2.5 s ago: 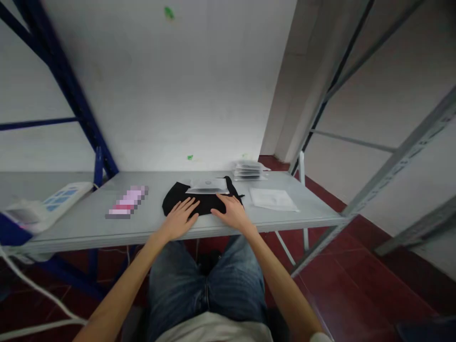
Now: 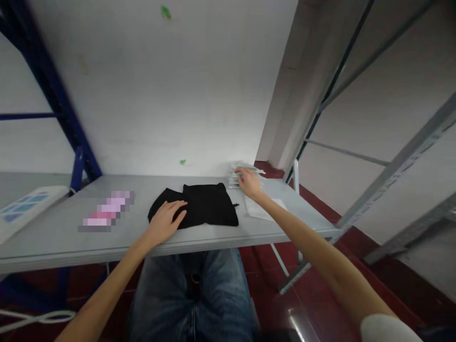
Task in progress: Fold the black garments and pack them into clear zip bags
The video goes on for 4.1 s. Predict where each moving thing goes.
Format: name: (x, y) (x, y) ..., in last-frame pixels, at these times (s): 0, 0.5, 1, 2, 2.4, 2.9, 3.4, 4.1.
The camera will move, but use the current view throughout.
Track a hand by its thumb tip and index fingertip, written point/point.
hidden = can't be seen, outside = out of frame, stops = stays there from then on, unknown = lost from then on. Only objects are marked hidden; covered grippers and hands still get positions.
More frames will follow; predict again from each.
left hand: (185, 210)/(187, 203) (186, 189)/(185, 185) (181, 196)/(186, 186) (172, 201)/(173, 192) (163, 228)/(169, 211) (159, 216)/(159, 215) (163, 198)/(161, 199) (188, 193)/(183, 185)
right hand: (239, 177)/(234, 173) (220, 189)/(216, 185) (227, 199)/(222, 196) (224, 215)/(218, 207) (237, 229)/(229, 222) (236, 213)/(229, 213) (231, 191)/(231, 192) (231, 190)/(229, 187)

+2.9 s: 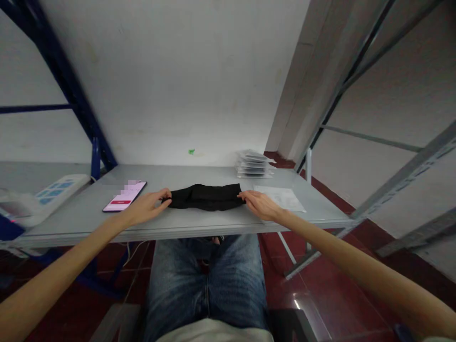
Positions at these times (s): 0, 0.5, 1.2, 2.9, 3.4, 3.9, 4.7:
left hand: (172, 203)/(172, 202) (175, 186)/(173, 187) (199, 181)/(193, 174) (175, 189)/(170, 188) (175, 180)/(169, 179) (198, 175)/(193, 168) (196, 191)/(188, 196)
right hand: (246, 201)/(239, 201) (241, 180)/(241, 182) (240, 179)/(239, 177) (184, 202)/(191, 186) (174, 210)/(187, 188) (195, 209)/(205, 182) (208, 195)/(206, 189)

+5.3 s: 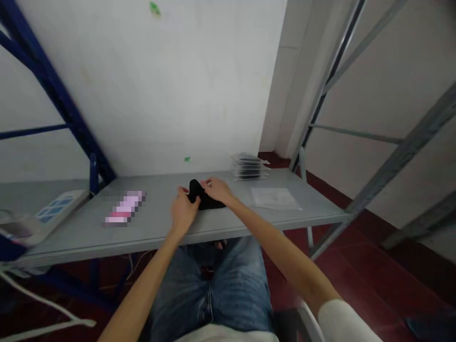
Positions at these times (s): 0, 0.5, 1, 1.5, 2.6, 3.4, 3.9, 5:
black garment: (206, 197) (216, 195) (219, 197) (214, 200) (211, 204) stops
clear zip bag: (274, 199) (274, 199) (274, 199) (274, 199) (270, 200) (210, 194) (194, 206) (210, 196)
left hand: (197, 197)/(188, 192) (211, 202)/(199, 189) (209, 209)/(213, 199) (200, 211)/(211, 201) (205, 213)/(206, 197) (188, 202)/(189, 196) (212, 217)/(216, 210) (186, 207)/(189, 206)
right hand: (201, 182)/(205, 186) (208, 184)/(210, 186) (225, 194)/(227, 183) (214, 195)/(217, 190) (259, 199)/(256, 200) (238, 197)/(230, 195) (221, 208)/(215, 202) (236, 196)/(233, 195)

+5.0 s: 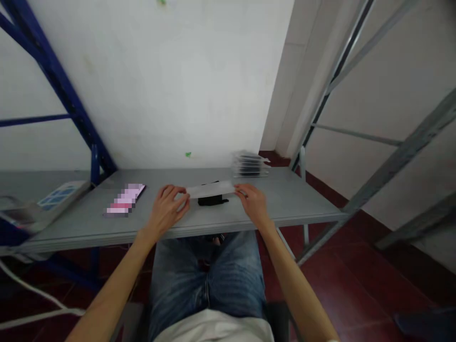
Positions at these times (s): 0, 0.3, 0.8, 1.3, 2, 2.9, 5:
clear zip bag: (210, 190) (209, 189) (211, 190) (208, 189) (197, 186) (191, 183) (182, 187)
left hand: (186, 200)/(189, 200) (183, 199)/(185, 200) (187, 203)/(188, 202) (194, 204)/(195, 204) (189, 202)/(194, 201) (187, 201)/(190, 198) (183, 199)/(186, 187)
right hand: (235, 191)/(232, 191) (235, 190)/(232, 190) (236, 191)/(233, 191) (228, 195)/(223, 192) (203, 198)/(200, 198) (195, 191)/(195, 189) (207, 203)/(213, 202)

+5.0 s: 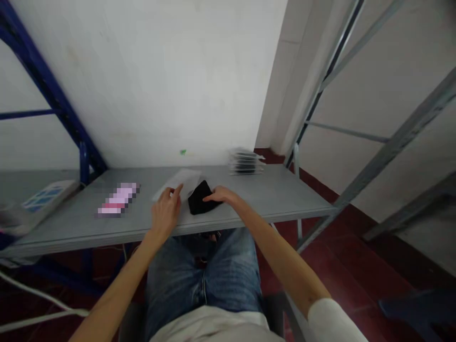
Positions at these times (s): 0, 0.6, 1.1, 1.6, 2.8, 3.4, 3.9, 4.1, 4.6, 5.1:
black garment: (203, 198) (206, 200) (206, 202) (203, 198) (203, 193) (204, 190) (203, 190) (203, 189) (207, 188) (202, 182)
clear zip bag: (178, 185) (187, 187) (190, 187) (194, 189) (203, 189) (205, 188) (204, 188) (204, 188) (207, 187) (202, 181)
left hand: (179, 197)/(182, 185) (188, 201)/(192, 187) (190, 204)/(198, 189) (189, 203)/(197, 193) (196, 199)/(197, 198) (199, 198)/(194, 197) (186, 192)/(182, 191) (183, 195)/(181, 192) (185, 195)/(183, 194) (182, 189)/(179, 189)
right hand: (203, 201)/(210, 199) (208, 201)/(204, 194) (206, 199)/(202, 191) (201, 200)/(204, 194) (211, 199)/(215, 194) (217, 196)/(217, 195) (214, 198)/(216, 194) (217, 196)/(216, 193) (187, 201)/(186, 199) (220, 190)/(219, 192)

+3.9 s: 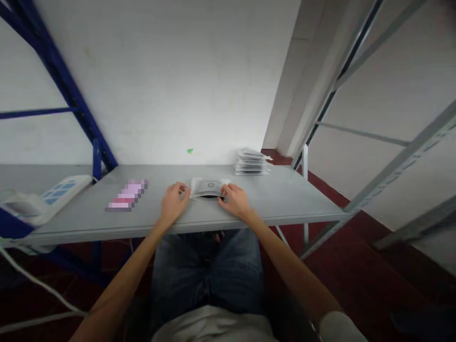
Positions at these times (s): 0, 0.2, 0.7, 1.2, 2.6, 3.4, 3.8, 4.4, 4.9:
black garment: (209, 189) (209, 188) (213, 188) (208, 181) (208, 178) stops
clear zip bag: (210, 187) (210, 187) (213, 187) (208, 180) (208, 177) stops
left hand: (191, 191)/(188, 190) (189, 193)/(187, 190) (191, 194)/(189, 193) (187, 187)/(185, 188) (201, 206)/(199, 193) unknown
right hand: (219, 198)/(221, 194) (223, 196)/(221, 193) (192, 200)/(192, 198) (225, 190)/(224, 192) (215, 205)/(217, 193) stops

